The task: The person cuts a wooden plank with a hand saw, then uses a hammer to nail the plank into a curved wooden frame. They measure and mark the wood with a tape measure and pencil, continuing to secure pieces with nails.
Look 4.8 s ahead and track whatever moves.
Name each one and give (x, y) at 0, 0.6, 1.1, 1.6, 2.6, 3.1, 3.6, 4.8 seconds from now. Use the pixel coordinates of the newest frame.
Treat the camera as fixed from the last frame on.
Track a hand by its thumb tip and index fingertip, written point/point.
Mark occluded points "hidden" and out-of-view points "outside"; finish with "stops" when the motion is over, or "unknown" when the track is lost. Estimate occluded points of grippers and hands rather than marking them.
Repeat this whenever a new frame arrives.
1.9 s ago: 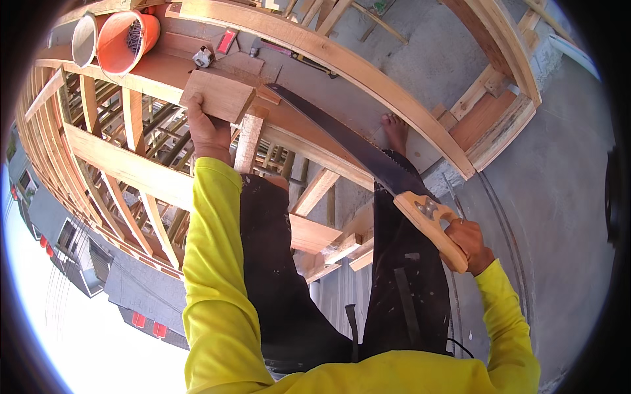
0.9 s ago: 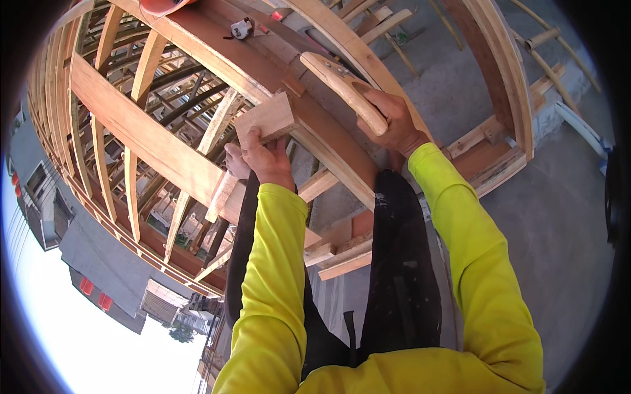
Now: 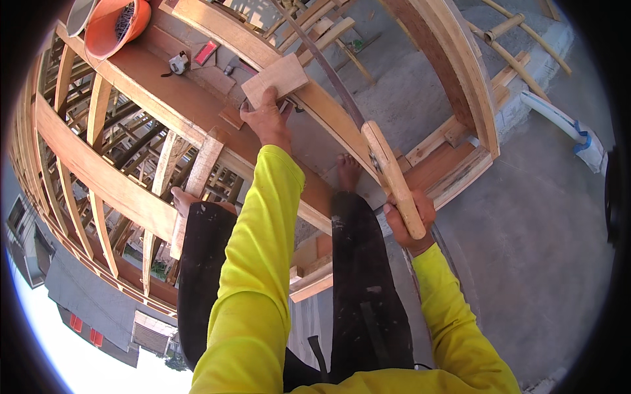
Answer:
hand saw with wooden handle: (354, 110) (346, 132) (374, 137) (351, 134) (337, 132) (334, 125) (322, 108) (332, 120)
short wooden block: (275, 81) (285, 80) (284, 74) (286, 82) (289, 79) (290, 77) (290, 76) (297, 85)
left hand: (272, 87)/(254, 95) (294, 93)/(265, 62) (295, 91)/(276, 52) (281, 71)/(274, 65) (291, 66)/(277, 65) (292, 70)/(278, 66) (290, 70)/(278, 66) (295, 77)/(279, 74)
right hand: (387, 207)/(393, 196) (378, 212)/(385, 201) (406, 221)/(411, 212) (399, 225)/(404, 218) (386, 226)/(393, 220) (385, 222)/(393, 214) (370, 212)/(378, 202) (385, 223)/(393, 215)

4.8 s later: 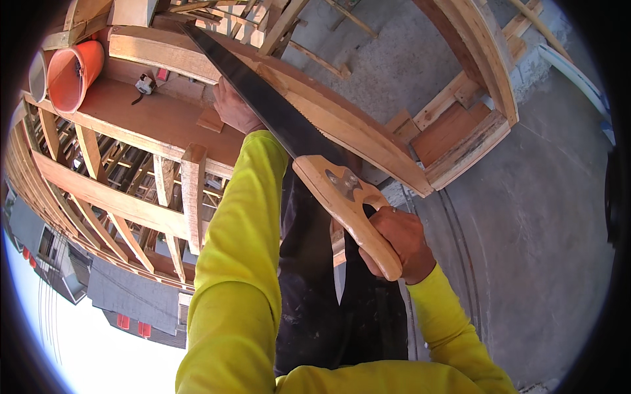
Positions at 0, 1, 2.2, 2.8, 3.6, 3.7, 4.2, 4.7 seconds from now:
hand saw with wooden handle: (288, 128) (305, 152) (303, 145) (268, 108) (262, 111) (307, 141) (273, 103) (254, 77)
left hand: (253, 72)/(238, 71) (247, 75)/(231, 75) (247, 72)/(231, 74) (247, 71)/(232, 73) (234, 80)/(221, 84) (246, 64)/(233, 68) (243, 76)/(230, 78) (244, 72)/(233, 74)
right hand: (360, 239)/(367, 233) (367, 251)/(375, 244) (366, 250)/(377, 244) (334, 219)/(340, 209) (331, 210)/(338, 199) (364, 233)/(373, 227) (331, 212)/(339, 196) (305, 177)/(314, 163)

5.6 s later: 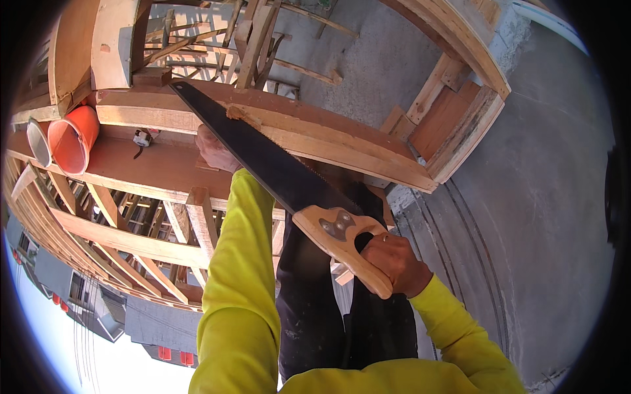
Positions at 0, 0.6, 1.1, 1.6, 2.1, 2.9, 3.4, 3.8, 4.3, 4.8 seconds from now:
hand saw with wooden handle: (280, 177) (224, 122) (261, 153) (283, 169) (298, 150) (290, 187) (248, 131) (245, 134) (269, 146) (241, 129)
short wooden block: (240, 115) (242, 110) (239, 113) (242, 112) (254, 123) (249, 122) hidden hidden hidden hidden
left hand: (221, 111)/(219, 124) (221, 87)/(217, 100) (224, 100)/(222, 116) (228, 115)/(220, 122) (223, 116)/(227, 118) (230, 114)/(228, 129) (234, 104)/(228, 116) (239, 115)/(227, 128) (236, 114)/(228, 125) (229, 122)/(223, 134)
right hand: (354, 270)/(360, 257) (287, 203)/(291, 185) (324, 242)/(328, 229) (349, 266)/(360, 257) (358, 254)/(364, 244) (362, 293)/(370, 284) (313, 225)/(319, 207) (315, 236)/(305, 207) (332, 246)/(324, 220) (299, 221)/(298, 199)

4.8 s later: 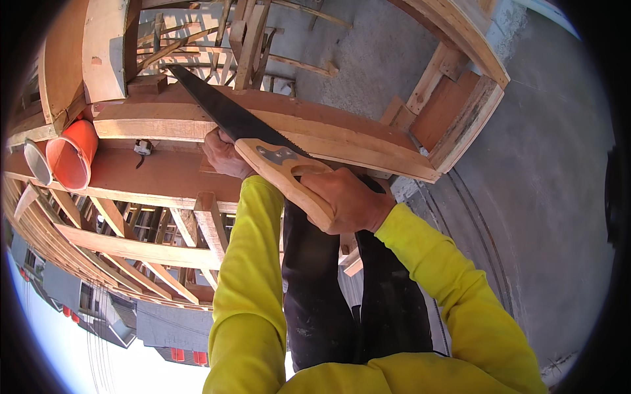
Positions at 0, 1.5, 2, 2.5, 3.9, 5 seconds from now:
hand saw with wooden handle: (246, 130) (274, 155) (163, 181) (140, 175) (171, 147) (171, 147)
short wooden block: hidden hidden (261, 119) hidden (254, 225) (407, 229)
claw hammer with black and yellow grip: hidden hidden hidden (174, 151) (224, 119) (484, 212)
left hand: (232, 123)/(227, 135) (228, 119)/(224, 129) (273, 112)/(269, 107) (309, 184)/(292, 171) (238, 228)/(237, 216) (411, 263)/(375, 189)
right hand: (310, 219)/(308, 197) (345, 243)/(337, 222) (309, 247)/(306, 233) (213, 209)/(196, 195) (248, 142)/(244, 123) (402, 257)/(433, 226)

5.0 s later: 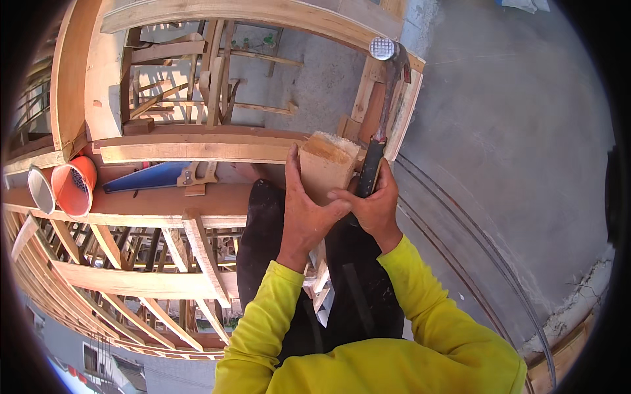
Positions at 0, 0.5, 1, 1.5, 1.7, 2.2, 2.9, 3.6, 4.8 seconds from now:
short wooden block: (326, 167) (346, 161) (314, 140) (380, 75) (386, 67) (393, 70) (394, 71) (379, 77) (382, 68)
claw hammer with black and yellow grip: (380, 133) (396, 156) (485, 145) (433, 115) (427, 110) (426, 111) (417, 132) (334, 103) (342, 105)
left hand: (340, 192)/(295, 147) (332, 147)/(343, 144) (313, 129)/(316, 130) (377, 88)/(370, 64) (380, 77)/(378, 54) (385, 77)/(390, 54) (390, 76)/(399, 56) (393, 76)/(396, 62) (384, 74)/(387, 57)
right hand: (331, 191)/(351, 164) (373, 191)/(381, 183) (454, 152)/(459, 147) (413, 121)/(422, 114) (406, 121)/(416, 113) (406, 120)/(417, 113) (395, 144)/(404, 140) (347, 123)/(347, 112) (350, 124)/(352, 110)

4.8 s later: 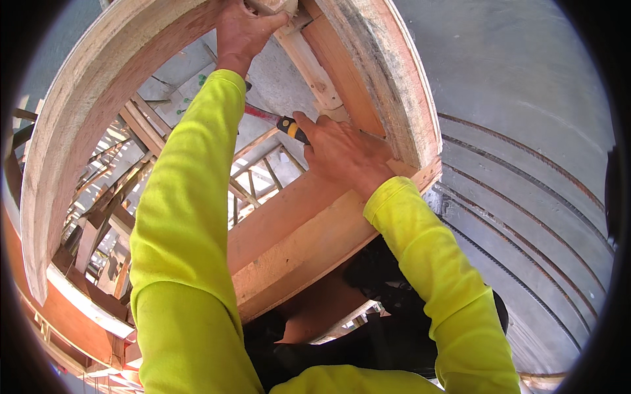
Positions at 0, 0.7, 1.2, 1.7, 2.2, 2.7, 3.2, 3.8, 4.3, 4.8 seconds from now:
short wooden block: (276, 8) outside (287, 1) outside outside outside stops
claw hammer with black and yellow grip: (284, 123) (317, 112) (299, 104) (288, 55) (291, 63) (297, 92) (294, 78) (314, 21) (301, 23) (294, 5)
left hand: (288, 14)/outside (306, 2)/outside outside (280, 2)/outside outside outside (279, 2)/outside (315, 23)/outside (322, 25)/outside (330, 24)/(293, 8)
right hand: (320, 145)/(305, 115) (331, 135)/(331, 106) (309, 101)/(280, 111) (307, 51)/(277, 61) (308, 58)/(280, 71) (313, 86)/(289, 106) (304, 74)/(285, 97) (366, 52)/(321, 12) (355, 50)/(306, 15) (338, 24)/outside

